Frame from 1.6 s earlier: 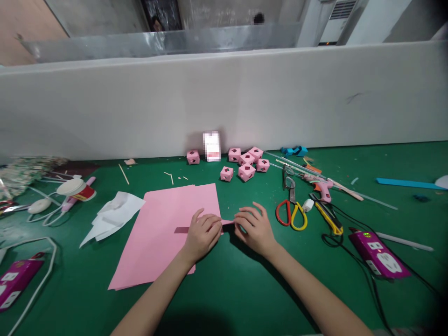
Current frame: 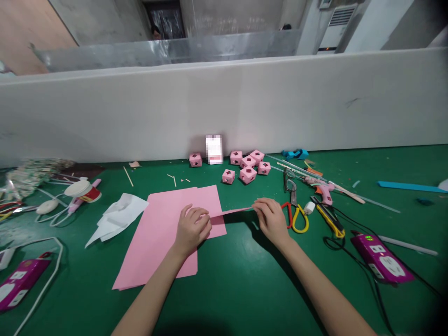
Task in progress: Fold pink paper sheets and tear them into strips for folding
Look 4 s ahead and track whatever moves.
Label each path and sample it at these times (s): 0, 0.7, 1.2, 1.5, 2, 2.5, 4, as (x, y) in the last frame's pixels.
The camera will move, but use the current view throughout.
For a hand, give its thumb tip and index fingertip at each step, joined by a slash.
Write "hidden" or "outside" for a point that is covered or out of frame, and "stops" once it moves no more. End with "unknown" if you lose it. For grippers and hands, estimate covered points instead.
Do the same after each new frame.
folded pink paper sheet: (225, 215) (223, 214) (222, 227) (221, 231) (220, 233) (224, 233) (224, 222)
left hand: (208, 220)/(210, 221) (219, 221)/(218, 213) (219, 223)/(215, 204) (220, 224)/(216, 204) (221, 224)/(216, 204) (225, 228)/(213, 205) unknown
right hand: (257, 209)/(252, 207) (240, 216)/(237, 216) (227, 232)/(226, 231) (227, 231)/(225, 244) (230, 227)/(225, 246) (224, 245)/(229, 254) (248, 209)/(246, 213)

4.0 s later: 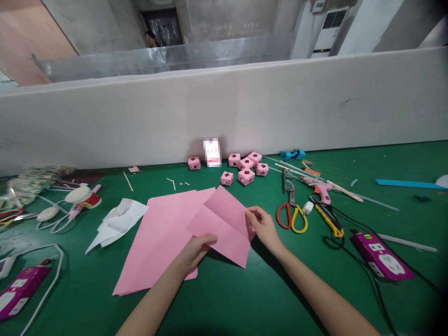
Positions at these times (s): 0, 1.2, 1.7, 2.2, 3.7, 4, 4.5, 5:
folded pink paper sheet: (223, 224) (225, 223) (225, 223) (223, 222) (228, 227) (228, 227) (229, 227) (231, 217)
right hand: (247, 211)/(245, 214) (230, 236)/(233, 210) (227, 242)/(232, 211) (228, 244)/(233, 211) (233, 232)/(228, 228) (233, 233)/(229, 231) (239, 224)/(236, 224) (256, 208)/(252, 208)

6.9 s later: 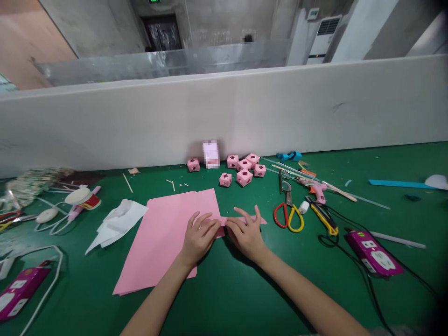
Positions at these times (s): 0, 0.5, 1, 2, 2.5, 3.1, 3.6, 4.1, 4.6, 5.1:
folded pink paper sheet: (224, 221) (226, 193) (230, 203) (230, 204) (226, 208) (226, 206) (224, 210) (224, 205) (222, 200) (222, 200)
left hand: (215, 228)/(222, 224) (222, 193)/(225, 192) (216, 198)/(220, 200) (219, 201)/(219, 193) (225, 204)/(224, 210) (220, 201)/(222, 206) (221, 204)/(223, 208) (213, 198)/(215, 202) (204, 193)/(205, 196) (208, 196)/(209, 200)
right hand: (228, 226)/(226, 224) (227, 192)/(227, 193) (240, 197)/(239, 200) (243, 199)/(241, 202) (232, 205)/(232, 206) (234, 202)/(235, 204) (228, 207)/(229, 206) (235, 202)/(237, 204) (242, 198)/(244, 201) (237, 195)/(234, 187)

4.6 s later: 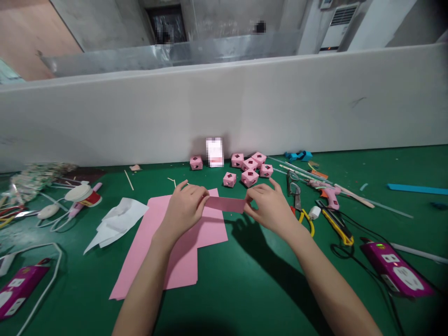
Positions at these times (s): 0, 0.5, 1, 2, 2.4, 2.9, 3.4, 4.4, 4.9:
folded pink paper sheet: (226, 204) (225, 204) (224, 210) (226, 212) (223, 206) (221, 205) (227, 214) (213, 201) (221, 215)
left hand: (206, 196)/(207, 199) (210, 200)/(212, 203) (218, 204)/(220, 209) (214, 203)/(215, 207) (204, 196)/(205, 201) (199, 194)/(201, 197) (224, 212)/(225, 218) (197, 198)/(198, 206) (213, 208)/(217, 216)
right hand: (247, 202)/(250, 206) (242, 199)/(240, 190) (231, 208)/(229, 205) (233, 210)/(235, 213) (237, 206)/(238, 210) (241, 205)/(241, 210) (230, 213)/(234, 217) (252, 198)/(252, 203) (232, 209)/(226, 203)

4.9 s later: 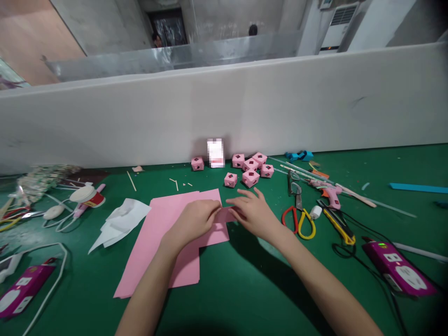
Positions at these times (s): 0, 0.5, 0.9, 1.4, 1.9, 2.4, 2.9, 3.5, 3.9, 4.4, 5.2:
folded pink paper sheet: (223, 215) (228, 214) (226, 210) (225, 205) (227, 208) (227, 210) (238, 180) (223, 208) (227, 210) (223, 204) (223, 205)
left hand: (215, 208)/(219, 216) (225, 211)/(223, 215) (213, 203)/(212, 208) (202, 197)/(201, 202) (218, 205)/(218, 196) (205, 202)/(205, 213) (200, 189)/(202, 187) (220, 196)/(223, 185) (224, 203)/(224, 190) (216, 196)/(216, 182) (218, 194)/(222, 186)
right hand: (234, 209)/(228, 203) (234, 216)/(231, 217) (241, 211)/(234, 213) (249, 208)/(239, 208) (245, 209)/(237, 209) (246, 210)/(236, 211) (253, 185)/(248, 176) (224, 212)/(225, 189) (221, 217)/(231, 183) (229, 208)/(233, 181) (241, 193)/(242, 183)

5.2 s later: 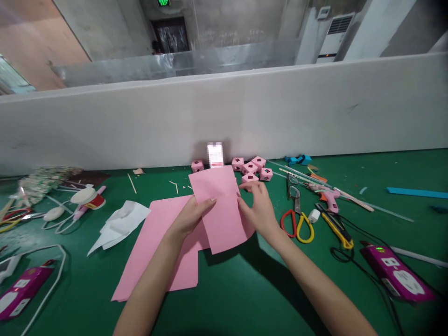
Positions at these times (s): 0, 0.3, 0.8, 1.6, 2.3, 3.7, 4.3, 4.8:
folded pink paper sheet: (222, 208) (218, 208) (225, 203) (226, 206) (217, 199) (226, 217) (235, 219) (231, 217)
left hand: (217, 197)/(221, 189) (220, 195)/(222, 189) (220, 202)/(218, 190) (216, 202)/(215, 209) (204, 198)/(203, 203) (210, 204)/(212, 208) (216, 221)/(221, 203) (218, 208)/(220, 204)
right hand: (240, 196)/(241, 186) (225, 208)/(229, 189) (242, 204)/(231, 203) (244, 200)/(243, 201) (264, 188)/(263, 189) (235, 210)/(234, 213) (236, 200)/(233, 200) (231, 201)/(225, 196)

